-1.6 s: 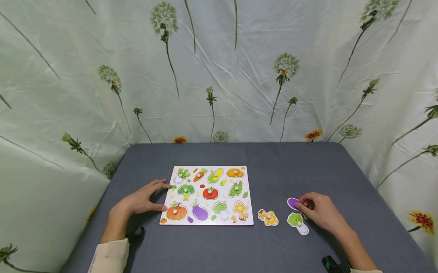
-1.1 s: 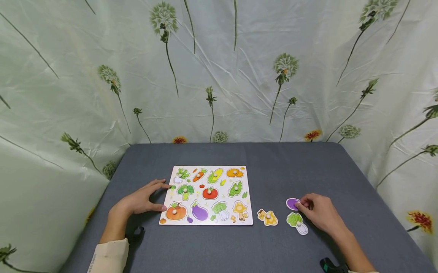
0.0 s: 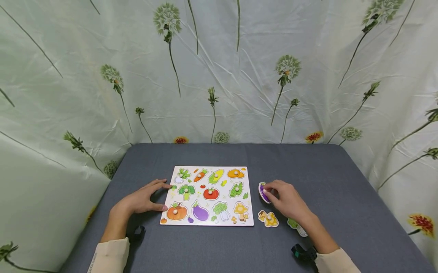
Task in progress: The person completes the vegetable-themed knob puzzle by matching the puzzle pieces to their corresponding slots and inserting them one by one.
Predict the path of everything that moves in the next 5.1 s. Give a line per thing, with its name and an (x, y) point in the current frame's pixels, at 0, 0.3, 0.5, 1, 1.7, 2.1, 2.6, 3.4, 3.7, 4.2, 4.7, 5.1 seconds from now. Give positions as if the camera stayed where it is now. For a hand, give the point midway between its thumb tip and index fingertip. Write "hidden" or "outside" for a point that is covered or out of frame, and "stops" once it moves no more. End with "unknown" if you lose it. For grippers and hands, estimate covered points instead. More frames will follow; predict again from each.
purple eggplant puzzle piece: (264, 193) (250, 193) (241, 192) (222, 195) (202, 206) (199, 210) stops
right hand: (262, 194) (247, 194) (238, 194) (218, 196) (198, 207) (193, 211) (193, 213) (193, 214) (194, 214) (206, 204) (230, 198) (252, 194)

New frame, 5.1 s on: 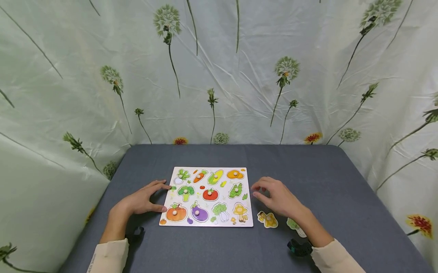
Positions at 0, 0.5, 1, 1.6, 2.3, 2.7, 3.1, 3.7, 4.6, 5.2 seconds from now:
green and white cabbage puzzle piece: (295, 226) (295, 226) (295, 226) (295, 226) (297, 225) (290, 214) (274, 207) (255, 202) (227, 208) (221, 211)
right hand: (251, 195) (277, 201) (289, 214) (292, 227) (298, 229) (289, 218) (274, 211) (254, 206) (225, 211) (219, 215)

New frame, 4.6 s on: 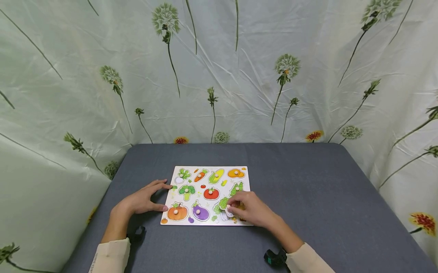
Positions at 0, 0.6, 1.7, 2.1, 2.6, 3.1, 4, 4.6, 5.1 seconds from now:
right hand: (225, 210) (219, 214) (219, 214) (225, 211) (237, 207) (256, 205) (263, 220) (267, 221) (267, 219)

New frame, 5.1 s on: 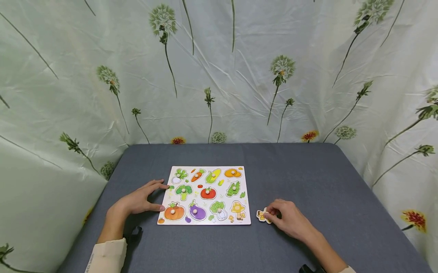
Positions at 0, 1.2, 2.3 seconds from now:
yellow-orange mushroom puzzle piece: (266, 215) (257, 205) (238, 210)
right hand: (264, 218) (254, 207) (235, 212)

